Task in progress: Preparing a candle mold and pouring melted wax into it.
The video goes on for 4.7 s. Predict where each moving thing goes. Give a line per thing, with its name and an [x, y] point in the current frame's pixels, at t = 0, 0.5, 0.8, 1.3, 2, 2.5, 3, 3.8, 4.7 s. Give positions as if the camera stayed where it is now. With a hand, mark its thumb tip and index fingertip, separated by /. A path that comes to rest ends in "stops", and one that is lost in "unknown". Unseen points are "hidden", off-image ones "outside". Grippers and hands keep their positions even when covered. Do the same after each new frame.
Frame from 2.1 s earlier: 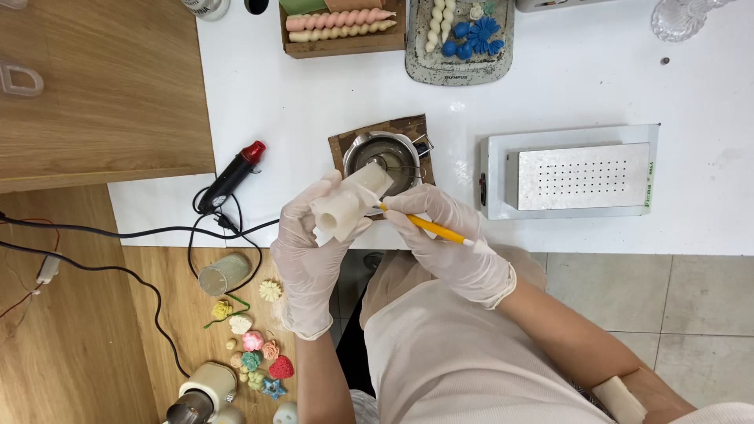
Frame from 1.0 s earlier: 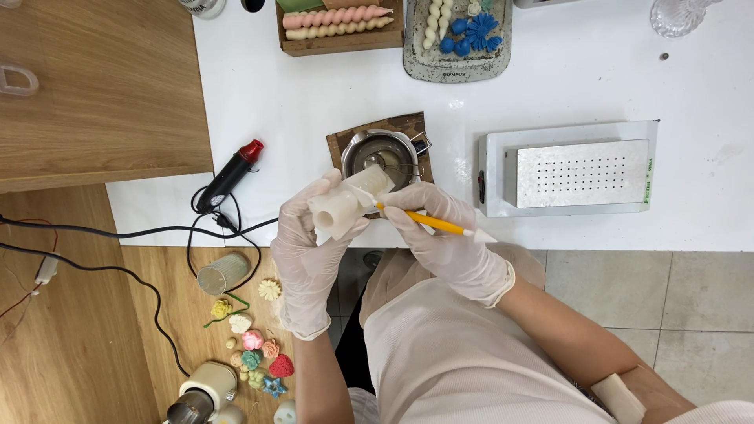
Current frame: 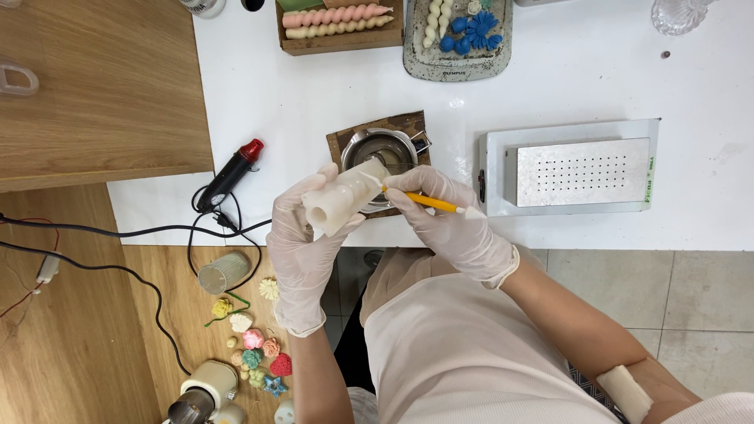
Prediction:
translucent white silicone candle mold: [345, 197] [348, 195] [346, 194] [344, 198] [333, 203] [327, 205] [330, 207] [333, 209] [319, 213]
yellow-handled scraper tool: [429, 201] [438, 194] [434, 219] [431, 201] [426, 186] [438, 168] [438, 157] [420, 131] [425, 113]
left hand: [366, 221]/[320, 179] [364, 220]/[319, 180] [357, 213]/[308, 180] [360, 221]/[311, 184] [347, 224]/[297, 192] [341, 225]/[291, 192] [347, 221]/[301, 192] [355, 226]/[315, 190] [337, 233]/[294, 199]
right hand: [391, 197]/[389, 188] [404, 191]/[399, 188] [397, 211]/[397, 207] [397, 195]/[397, 186] [397, 184]/[394, 177] [420, 166]/[419, 170] [440, 146]/[435, 154] [414, 138]/[418, 134] [440, 139]/[418, 118]

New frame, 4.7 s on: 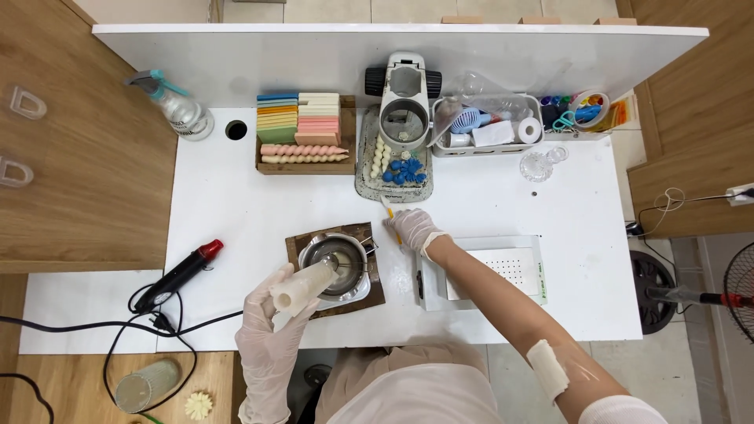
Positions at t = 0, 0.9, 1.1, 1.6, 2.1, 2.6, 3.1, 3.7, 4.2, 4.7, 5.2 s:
translucent white silicone candle mold: [303, 286] [342, 276] [344, 275] [349, 274] [348, 273] [339, 273] [346, 281] [340, 284] [346, 284] [360, 283] [359, 279]
yellow-handled scraper tool: [391, 217] [408, 229] stops
white paper tissue: [492, 134] [528, 130] [522, 133] [360, 251] [361, 266] [358, 254] [364, 249] [356, 269] [361, 268] [368, 270] [371, 272]
left hand: [317, 305]/[283, 274] [357, 294]/[319, 261] [360, 293]/[322, 260] [372, 289]/[333, 250] [367, 284]/[330, 248] [361, 288]/[323, 251] [366, 295]/[331, 257] [362, 293]/[328, 262] [366, 294]/[331, 264] [377, 292]/[343, 266] [381, 290]/[341, 261]
right hand: [403, 239]/[385, 221] [527, 135]/[530, 133] [531, 137]/[529, 132] [371, 268]/[352, 240] [377, 284]/[360, 250] [381, 288]/[358, 271] [386, 266]/[366, 242] [373, 288]/[355, 257] [377, 285]/[360, 257] [385, 286]/[371, 258] [379, 294]/[373, 263]

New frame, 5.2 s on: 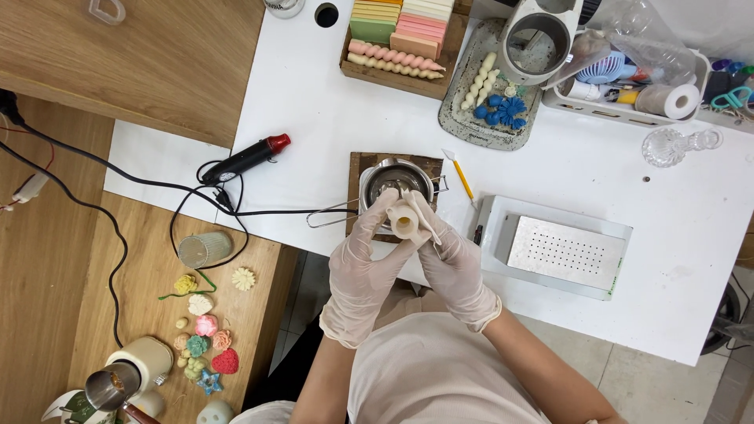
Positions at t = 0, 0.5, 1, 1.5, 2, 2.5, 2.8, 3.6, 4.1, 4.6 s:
translucent white silicone candle mold: [404, 219] [412, 222] [397, 203] [393, 196] [391, 192] [385, 188] [384, 189] [397, 190] [395, 190] [385, 197]
white paper tissue: [423, 217] [429, 215] [428, 207] [409, 181] [425, 185] [419, 197] [418, 198] [409, 171] [407, 169] [392, 175]
left hand: [423, 237]/[389, 194] [408, 239]/[400, 197] [386, 220]/[381, 198] [390, 209]/[378, 186] [380, 203]/[373, 188] [375, 198]/[364, 180] [372, 198]/[360, 180] [389, 201]/[378, 185] [390, 207]/[379, 189] [384, 232]/[365, 207]
right hand: [415, 238]/[418, 203] [421, 232]/[424, 198] [415, 217]/[410, 188] [416, 190]/[396, 169] [421, 191]/[407, 178] [414, 203]/[401, 191] [417, 204]/[404, 194] [425, 188]/[401, 167] [412, 178]/[401, 157] [404, 192]/[392, 172]

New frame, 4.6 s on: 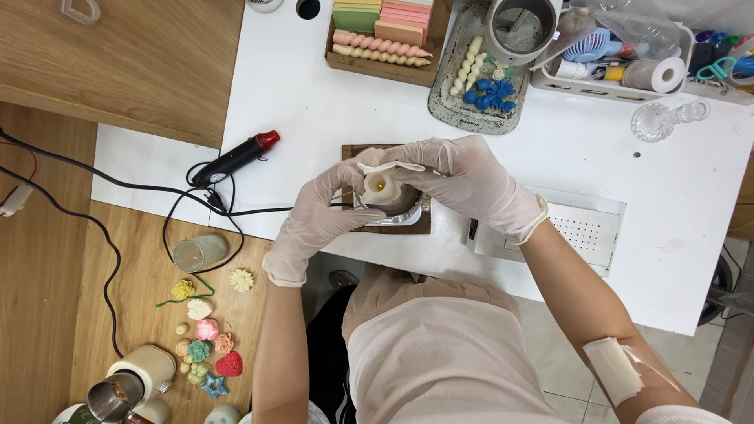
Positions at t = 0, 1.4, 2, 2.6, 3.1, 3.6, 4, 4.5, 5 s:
translucent white silicone candle mold: [381, 186] [399, 210] [384, 197] [382, 185] [357, 185] [364, 195] [359, 202] [361, 196] [373, 204]
white paper tissue: [386, 161] [457, 146] [405, 191] [404, 186] [381, 164] [399, 180] [401, 185] stops
left hand: [381, 221]/[361, 197] [403, 228]/[397, 176] [399, 216]/[384, 169] [405, 210]/[378, 171] [399, 204]/[374, 165] [401, 208]/[380, 168] [403, 214]/[379, 170] [394, 210]/[371, 168] [406, 216]/[381, 171]
right hand: [399, 178]/[386, 159] [475, 150]/[471, 133] [419, 224]/[410, 179] [413, 196]/[405, 176] [392, 182]/[387, 156] [405, 192]/[398, 169] [403, 203]/[397, 176] [404, 207]/[400, 187] [410, 207]/[403, 186]

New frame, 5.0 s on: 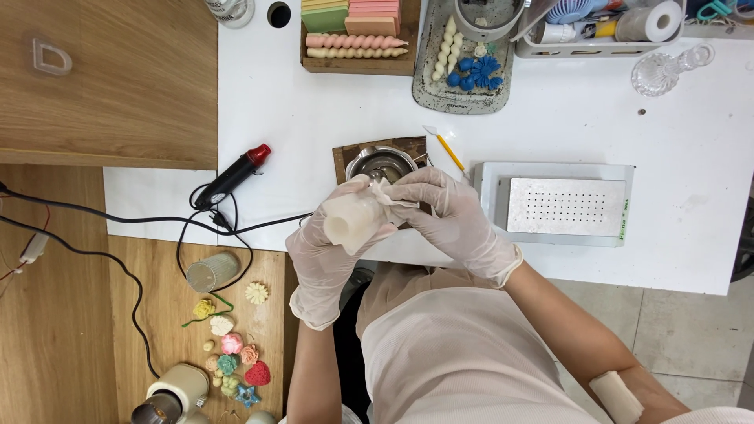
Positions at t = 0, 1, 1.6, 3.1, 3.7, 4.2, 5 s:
translucent white silicone candle mold: [356, 219] [353, 217] [345, 212] stops
white paper tissue: [389, 196] [392, 200] [371, 179] [390, 199] [390, 203] [423, 163] [399, 197]
left hand: [393, 226]/[359, 185] [386, 224]/[354, 183] [379, 219]/[346, 181] [371, 225]/[342, 184] [375, 224]/[348, 187] [371, 229]/[337, 190] [370, 227]/[333, 184]
right hand: [397, 213]/[387, 193] [397, 212]/[392, 197] [385, 186]/[375, 171] [398, 197]/[382, 178] [398, 205]/[389, 188] [434, 167]/[425, 153] [400, 198]/[394, 186]

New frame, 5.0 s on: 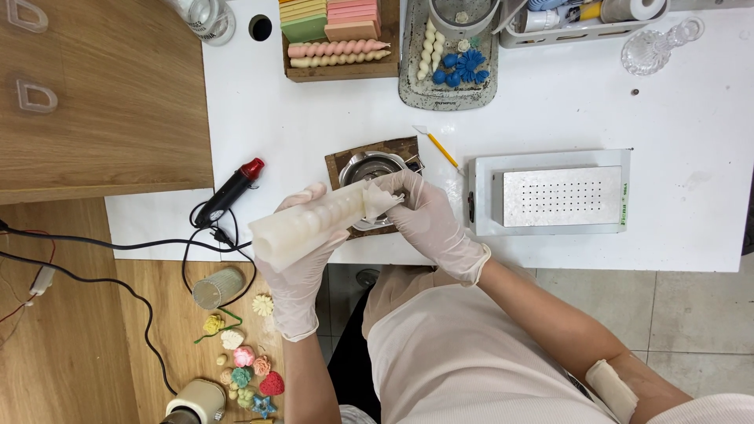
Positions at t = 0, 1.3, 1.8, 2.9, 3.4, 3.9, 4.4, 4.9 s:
translucent white silicone candle mold: [320, 223] [351, 227] [372, 228] [374, 225] [376, 224] [378, 206] [374, 207] [372, 211]
white paper tissue: [381, 200] [397, 168] [362, 182] [333, 188] [299, 201] [325, 218] [335, 230] [313, 224]
left hand: [351, 233]/[310, 193] [381, 231]/[342, 195] [393, 241]/[362, 198] [360, 226]/[340, 197] [306, 200]/[293, 205] [340, 235]/[310, 222] [350, 239]/[312, 237] [336, 245]/[295, 234]
right hand: [381, 201]/[375, 189] [408, 166]/[404, 147] [382, 187]/[374, 174] [387, 258]/[369, 200] [396, 257]/[387, 190] [369, 238]/[370, 179] [363, 237]/[369, 180] [358, 240]/[358, 184]

